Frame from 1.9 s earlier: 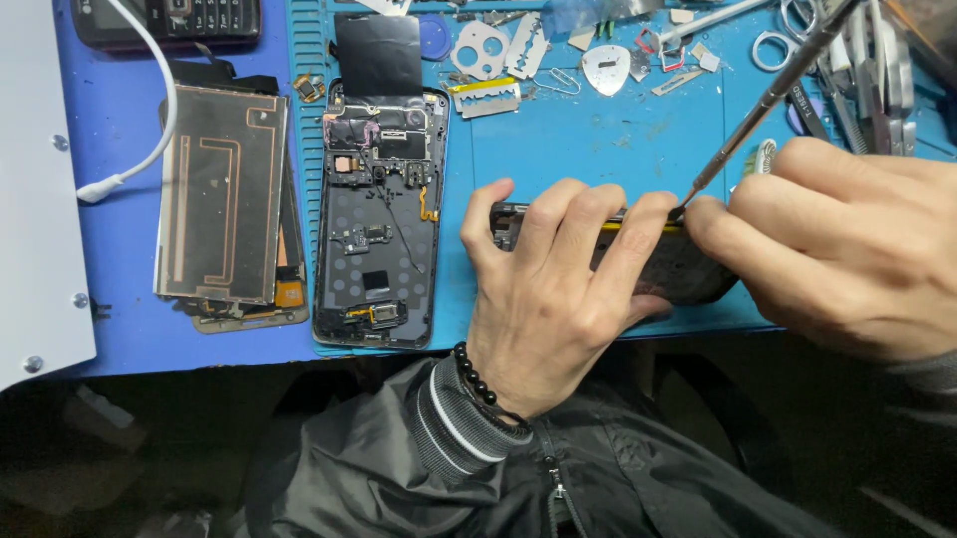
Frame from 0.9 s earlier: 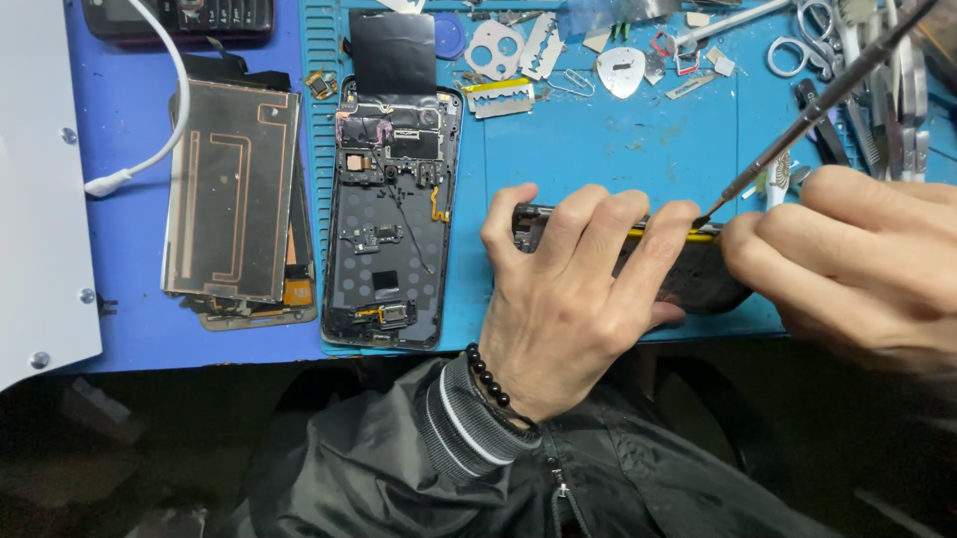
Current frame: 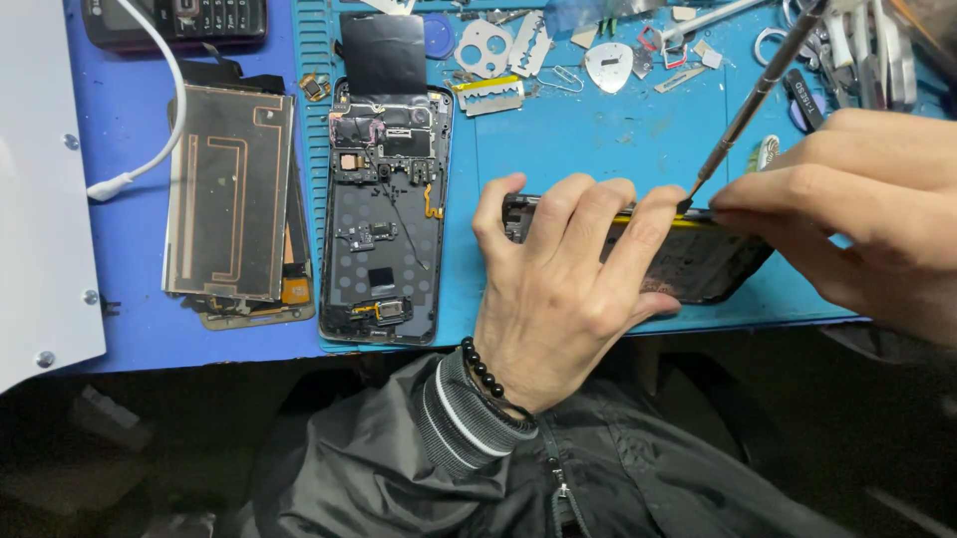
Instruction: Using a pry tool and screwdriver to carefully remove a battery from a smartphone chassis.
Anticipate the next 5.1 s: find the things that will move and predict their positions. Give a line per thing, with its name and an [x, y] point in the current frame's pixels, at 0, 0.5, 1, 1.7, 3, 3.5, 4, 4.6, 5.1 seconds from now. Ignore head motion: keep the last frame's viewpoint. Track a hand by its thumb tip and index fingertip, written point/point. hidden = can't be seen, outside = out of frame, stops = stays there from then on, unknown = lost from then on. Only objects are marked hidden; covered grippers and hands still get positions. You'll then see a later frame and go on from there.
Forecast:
metal pry tool: [758, 93] [774, 94] [736, 86] [740, 86] [779, 89] [760, 94] [752, 93] [736, 90] [747, 95]
thin blue plastic sheet: [760, 216] [760, 219] [786, 309] [819, 308] [805, 311] [833, 315] [802, 303] [803, 298] [804, 294]
right hand: [738, 214]/[726, 205] [733, 247]/[745, 212] [755, 247]/[714, 208] [775, 242]/[745, 212] [757, 252]/[741, 225] [777, 247]/[766, 234] [752, 247]/[742, 220] [768, 249]/[758, 222] [763, 244]/[749, 223]

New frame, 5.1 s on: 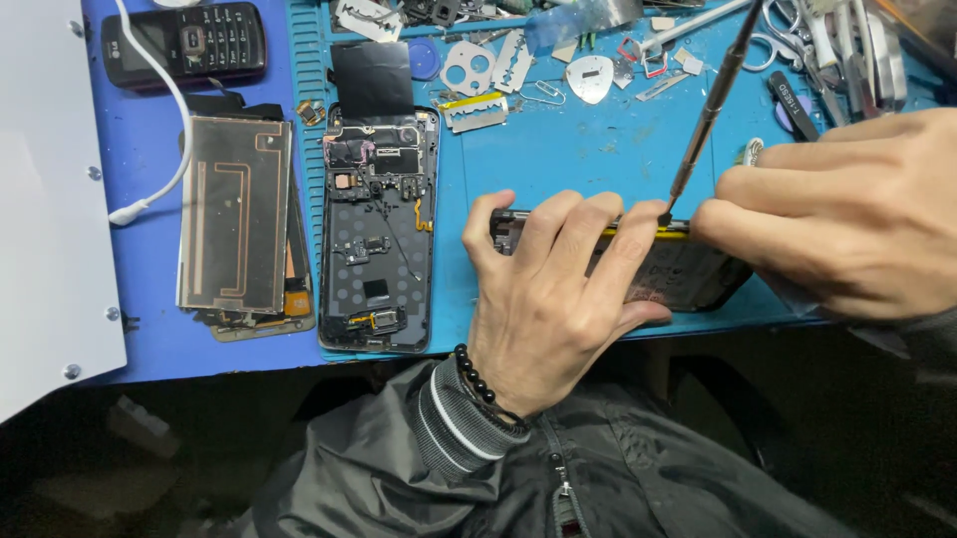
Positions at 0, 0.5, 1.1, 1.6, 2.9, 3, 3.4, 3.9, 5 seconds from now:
metal pry tool: [716, 97] [708, 94] [696, 90] [699, 94] [723, 89] [722, 88] [717, 87] [734, 67] [717, 81]
thin blue plastic sheet: [790, 293] [790, 230] [790, 167] [807, 158] hidden hidden hidden hidden hidden
left hand: [665, 306]/[657, 200] [667, 305]/[654, 195] [674, 294]/[651, 193] [681, 296]/[657, 195] [665, 298]/[661, 189] [665, 300]/[661, 188] [666, 297]/[659, 188] [690, 308]/[679, 192] [701, 321]/[677, 201]
right hand: [747, 243]/[731, 224] [736, 238]/[710, 222] [822, 187]/[788, 171] [864, 178]/[826, 177] [744, 237]/[715, 219] [751, 261]/[716, 224] [734, 254]/[681, 197] [725, 257]/[712, 216] [762, 265]/[734, 209]

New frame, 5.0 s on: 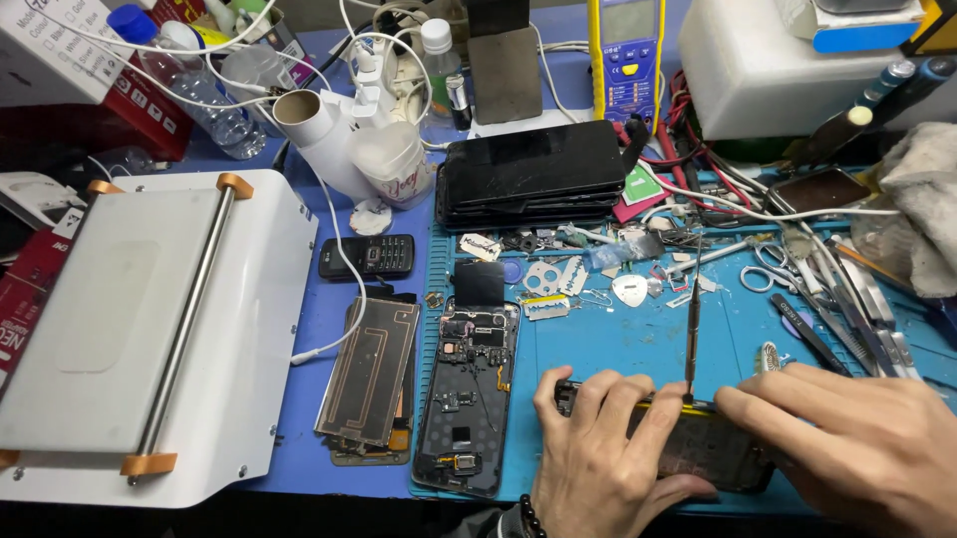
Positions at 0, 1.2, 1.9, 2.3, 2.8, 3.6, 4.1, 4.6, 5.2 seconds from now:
phone chassis with yellow-edged battery: [665, 438] [663, 428] [662, 427] [659, 430] [658, 432] [658, 435] [648, 435] [648, 429] [641, 426]
thin blue plastic sheet: hidden [774, 438] hidden hidden hidden hidden hidden hidden [769, 471]
left hand: [720, 484]/[684, 388] [715, 478]/[680, 381] [714, 475]/[678, 379] [712, 476]/[676, 383] [710, 482]/[678, 385] [712, 481]/[676, 386] [699, 478]/[668, 388] [690, 472]/[661, 384] [690, 478]/[656, 382]
right hand: [773, 448]/[732, 399] [763, 439]/[723, 396] [765, 442]/[714, 390] [771, 447]/[729, 400] [749, 440]/[716, 401] [761, 435]/[720, 400] [719, 412]/[701, 402] [761, 427]/[726, 406] [710, 423]/[703, 399]

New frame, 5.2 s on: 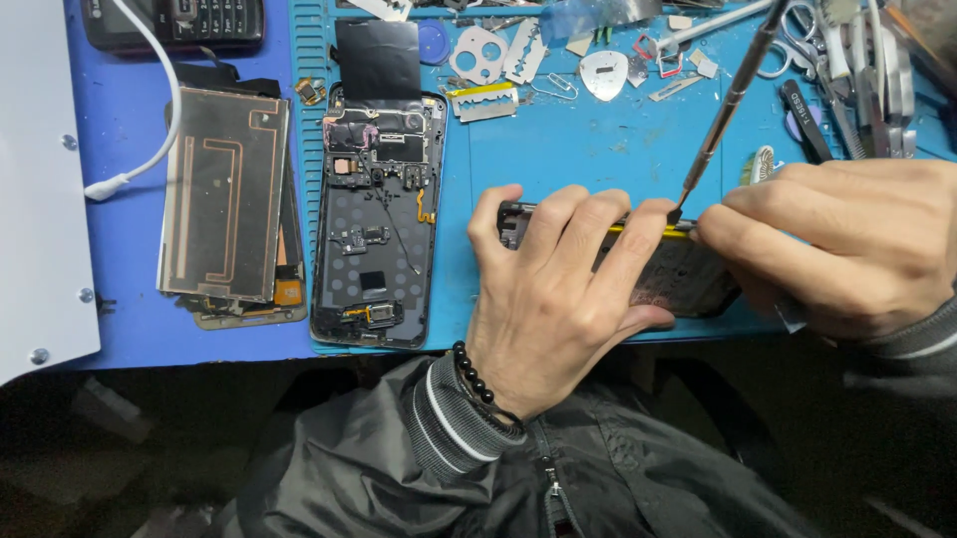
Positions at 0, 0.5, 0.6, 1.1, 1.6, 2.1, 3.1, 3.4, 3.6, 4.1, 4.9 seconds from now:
phone chassis with yellow-edged battery: [624, 259] [626, 265] [627, 265] [625, 265] [633, 267] [628, 267] [647, 279] [649, 274] [653, 271] [647, 256] [584, 223]
metal pry tool: [733, 97] [743, 109] [741, 109] [732, 108] [739, 106] [736, 108] [711, 98] [706, 86] [709, 84] [726, 83] [834, 102]
thin blue plastic sheet: [787, 311] [800, 280] [810, 299] [769, 321] [772, 316] [774, 312] hidden hidden hidden hidden hidden
broken-off toothbrush head: [760, 166] [760, 166] [760, 166] [760, 166] [760, 166] [760, 166] [760, 166] [759, 168] [753, 149] [802, 130] [802, 130]
left hand: [670, 314]/[661, 202] [669, 320]/[663, 209] [670, 318]/[664, 211] [672, 316]/[664, 207] [674, 319]/[665, 210] [673, 318]/[666, 211] [693, 330]/[672, 207] [708, 333]/[670, 206] [705, 328]/[674, 202] [710, 325]/[682, 151] [448, 131]/[646, 103]
right hand: [717, 253]/[716, 221] [729, 262]/[714, 212] [743, 252]/[715, 230] [743, 268]/[688, 224] [783, 261]/[733, 227] [748, 278]/[711, 226] [789, 251]/[771, 183] [775, 245]/[764, 184] [768, 241]/[775, 158] [698, 234]/[687, 202] [672, 231]/[637, 226]

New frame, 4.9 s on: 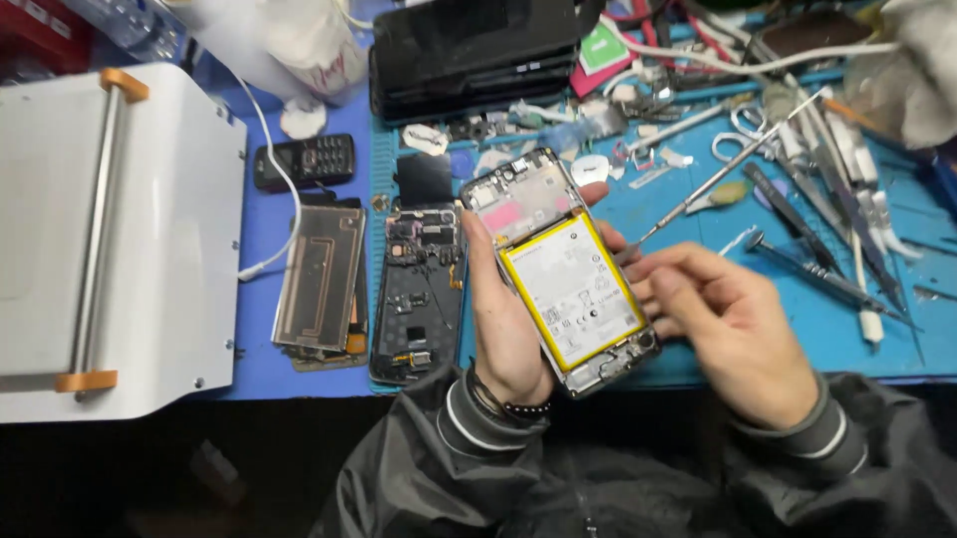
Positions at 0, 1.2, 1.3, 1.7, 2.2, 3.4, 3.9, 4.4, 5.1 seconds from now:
phone chassis with yellow-edged battery: [558, 272] [572, 285] [571, 285] [570, 289] [569, 287] [569, 293] [574, 290] [578, 289] [584, 293]
metal pry tool: [725, 172] [749, 256] [749, 252] [746, 258] [739, 260] [698, 226] [684, 190] [729, 211] [747, 233]
left hand: [454, 216]/[595, 185] [480, 232]/[617, 219] [479, 232]/[614, 220] [481, 233]/[613, 220] [481, 227]/[611, 220] [488, 222]/[622, 230] [478, 231]/[618, 217] [479, 231]/[609, 219] [500, 224]/[627, 236]
right hand: [662, 281]/[634, 279] [725, 258]/[743, 246] [722, 256]/[737, 247] [710, 263]/[731, 250] [701, 265]/[710, 256] [667, 272]/[663, 275] [666, 240]/[658, 242] [700, 238]/[673, 229] [678, 293]/[692, 268]

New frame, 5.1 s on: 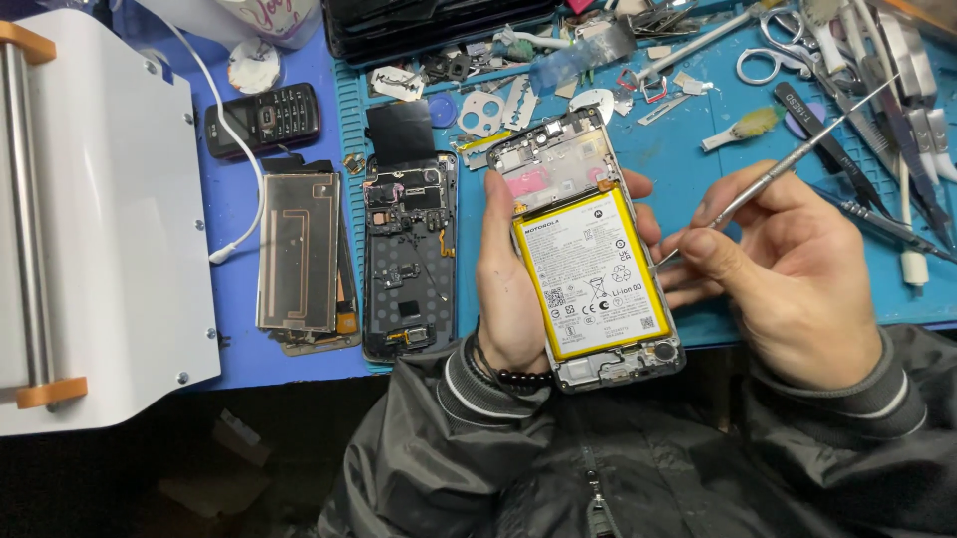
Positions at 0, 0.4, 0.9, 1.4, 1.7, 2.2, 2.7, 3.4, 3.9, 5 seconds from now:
phone chassis with yellow-edged battery: [585, 251] [586, 253] [585, 249] [573, 238] [578, 241] [588, 247] [594, 231] [617, 232] [607, 235] [608, 231]
metal pry tool: [778, 170] [780, 178] [818, 156] [822, 293] [816, 313] [820, 305] [859, 193] [853, 111] [845, 124] [851, 129]
left hand: [483, 173]/[635, 181] [484, 174]/[639, 186] [475, 179]/[631, 179] [455, 182]/[610, 163] [463, 186]/[626, 173] [474, 187]/[647, 187] [445, 202]/[623, 136] [633, 268]/[636, 189] [621, 254]/[627, 194] [617, 234]/[631, 191]
right hand: [691, 245]/[709, 215] [695, 249]/[714, 219] [735, 218]/[748, 187] [713, 271]/[809, 268] [701, 277]/[790, 279] [690, 278]/[772, 271] [715, 218]/[749, 199] [711, 175]/[720, 152] [698, 181]/[714, 166] [719, 173]/[729, 160]

